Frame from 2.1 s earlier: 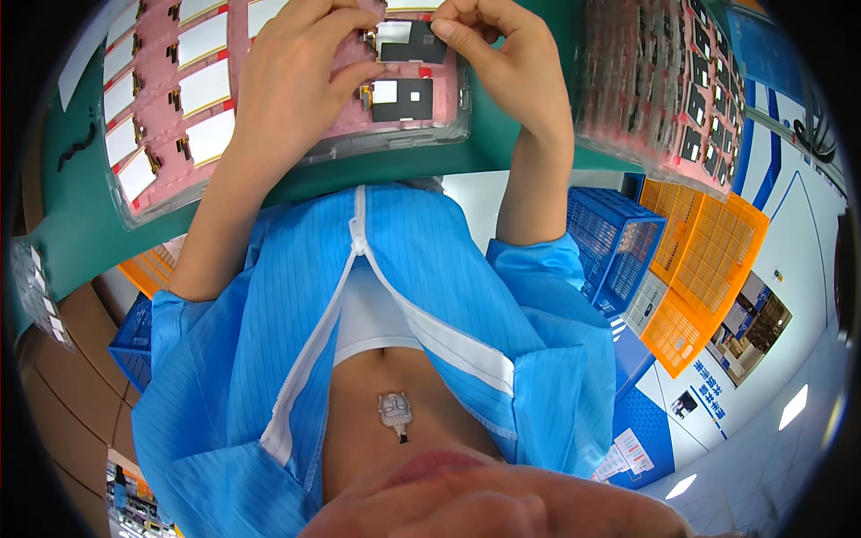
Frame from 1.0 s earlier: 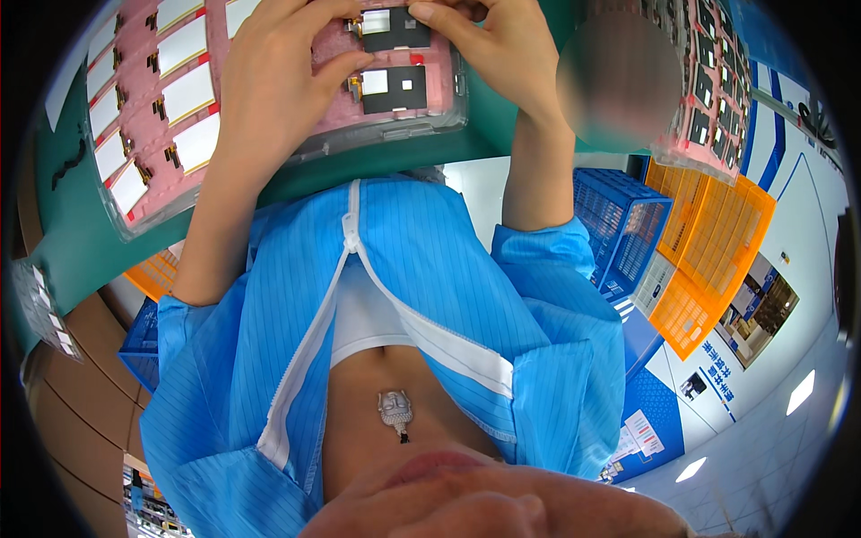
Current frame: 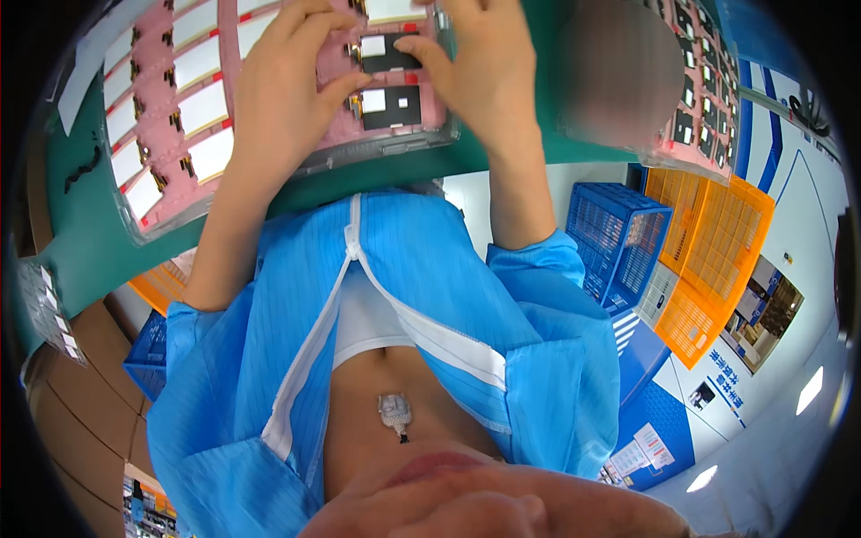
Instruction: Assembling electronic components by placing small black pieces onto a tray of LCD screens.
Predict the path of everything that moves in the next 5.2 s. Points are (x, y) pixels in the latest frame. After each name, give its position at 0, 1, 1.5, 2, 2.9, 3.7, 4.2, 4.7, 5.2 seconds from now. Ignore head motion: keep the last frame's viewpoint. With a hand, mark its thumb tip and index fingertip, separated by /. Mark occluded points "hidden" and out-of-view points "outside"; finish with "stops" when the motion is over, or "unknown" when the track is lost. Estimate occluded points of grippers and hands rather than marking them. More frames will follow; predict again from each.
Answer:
black die-cut film piece: hidden outside outside outside outside outside stops
left hand: (353, 72)/(352, 28) outside outside (324, 10)/outside (355, 28)/outside (358, 35)/outside (356, 34)/outside stops
right hand: (410, 36)/(421, 15) outside outside outside outside outside outside outside outside

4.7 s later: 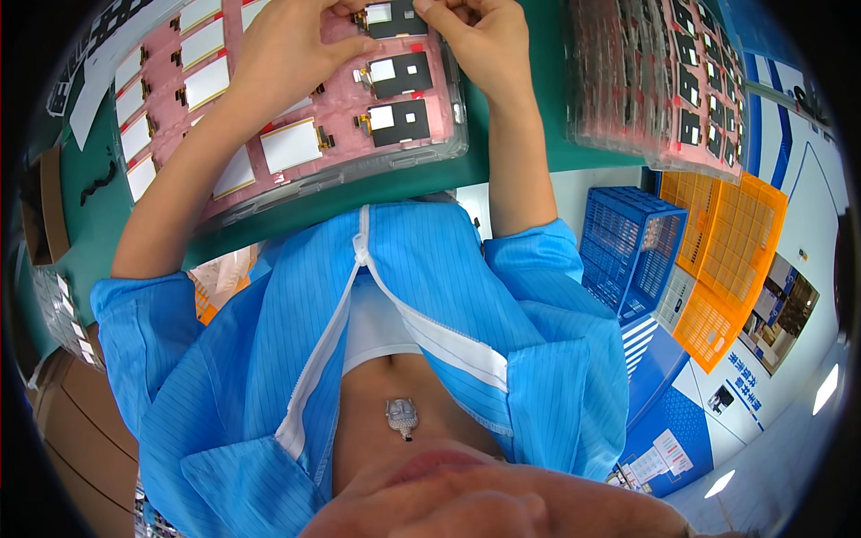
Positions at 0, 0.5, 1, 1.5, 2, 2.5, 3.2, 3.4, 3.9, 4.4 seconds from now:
left hand: (355, 48)/(347, 14) (356, 49)/(345, 16) (375, 60)/(360, 6) (357, 54)/(346, 18) (355, 52)/(347, 16) (358, 54)/(350, 18) outside outside outside outside
right hand: (416, 3)/(417, 7) (416, 6)/(420, 8) (416, 0)/(416, 2) (415, 2)/(416, 6) (414, 2)/(416, 7) (414, 12)/(422, 4) outside outside outside outside

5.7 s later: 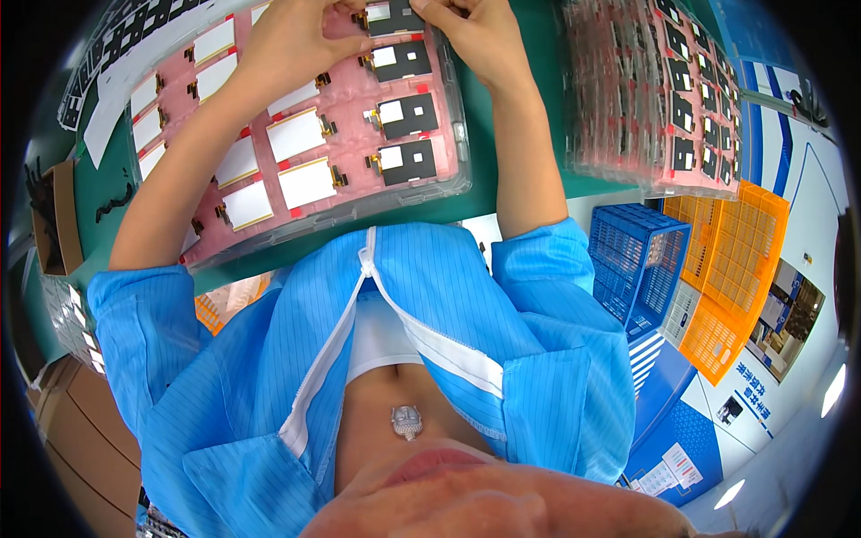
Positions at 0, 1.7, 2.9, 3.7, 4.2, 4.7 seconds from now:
left hand: (353, 45)/(347, 17) (359, 44)/(347, 16) outside outside outside (369, 2)/outside
right hand: (409, 3)/(410, 8) (413, 7)/(423, 5) outside outside outside outside

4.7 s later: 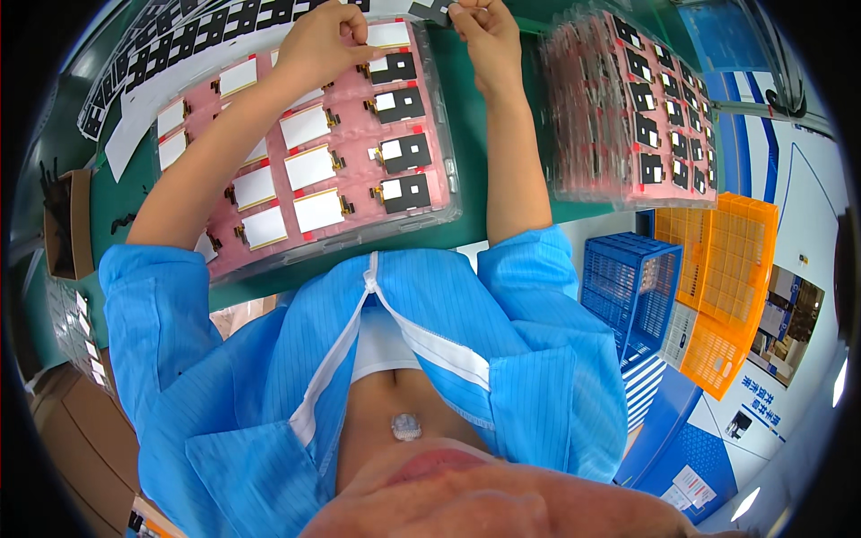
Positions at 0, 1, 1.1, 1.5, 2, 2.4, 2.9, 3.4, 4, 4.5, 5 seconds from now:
black die-cut film piece: (432, 11) (399, 22) (400, 22) (398, 24) (394, 27) (392, 29) (390, 30) stops
left hand: (370, 50)/(343, 40) (355, 49)/(362, 27) (356, 48)/(365, 30) (382, 69)/(392, 59) (346, 41)/(350, 21) (353, 54)/(353, 31) (357, 54)/(353, 33) stops
right hand: (448, 11)/(453, 8) (414, 8)/(414, 6) (416, 7)/(415, 4) (426, 2)/(425, 0) (420, 5)/(422, 4) (410, 16)/(411, 18) (406, 18)/(407, 22) (403, 21)/(405, 23) (399, 21)/(402, 25) (400, 23)/(403, 25) (400, 29)/(410, 23)

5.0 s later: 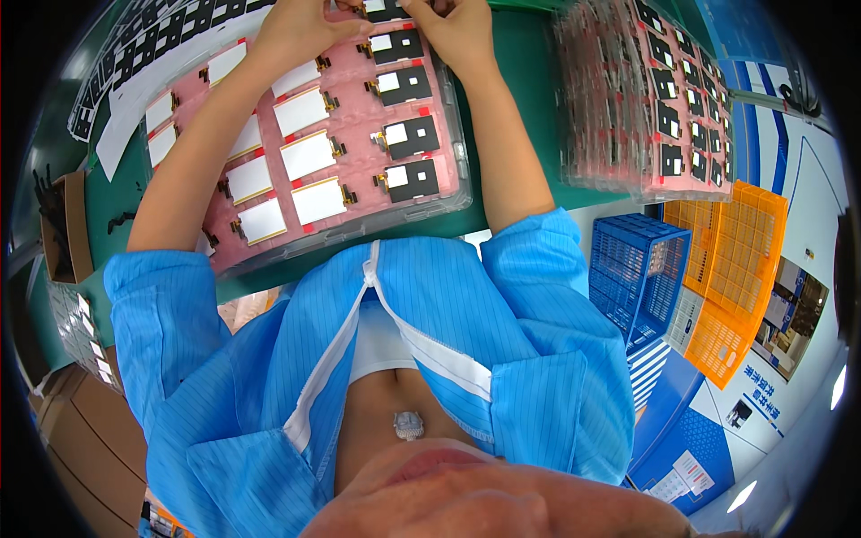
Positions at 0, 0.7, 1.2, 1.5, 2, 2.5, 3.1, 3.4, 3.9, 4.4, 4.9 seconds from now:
black die-cut film piece: hidden outside outside outside outside (421, 106) (375, 185) (326, 210) (309, 212) (314, 207) (315, 207)
left hand: (359, 32)/(351, 11) outside outside outside outside (250, 108)/(254, 78) (307, 203)/(297, 171) (313, 204)/(301, 171) (314, 211)/(300, 172) (313, 215)/(296, 177) (322, 223)/(295, 185)
right hand: (400, 3)/outside outside outside outside outside (434, 92)/(432, 31) (407, 161)/(408, 144) (365, 177)/(357, 163) (321, 173)/(327, 168) stops

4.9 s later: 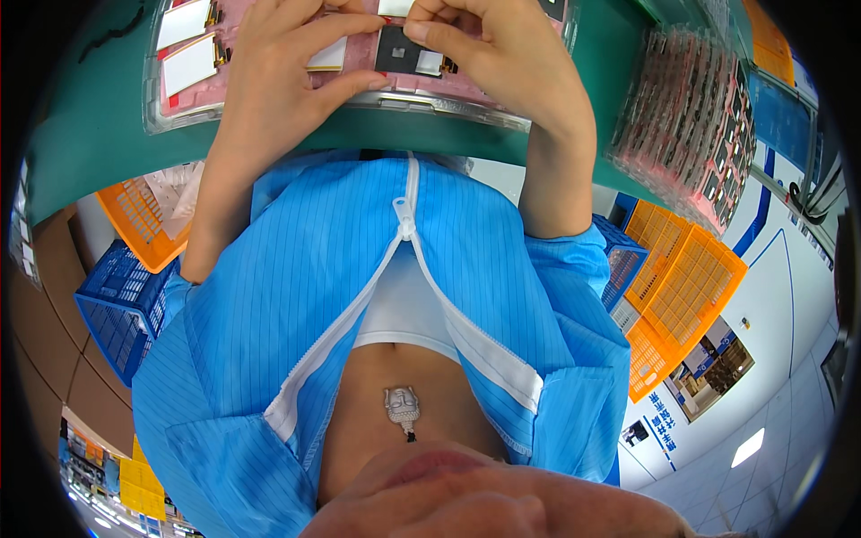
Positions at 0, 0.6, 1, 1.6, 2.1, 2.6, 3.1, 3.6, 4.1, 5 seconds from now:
black die-cut film piece: hidden hidden hidden hidden outside outside outside outside outside (413, 4)
right hand: (414, 29)/(423, 29) (414, 30)/(421, 27) (411, 31)/(424, 29) (416, 31)/(445, 21) outside outside unknown

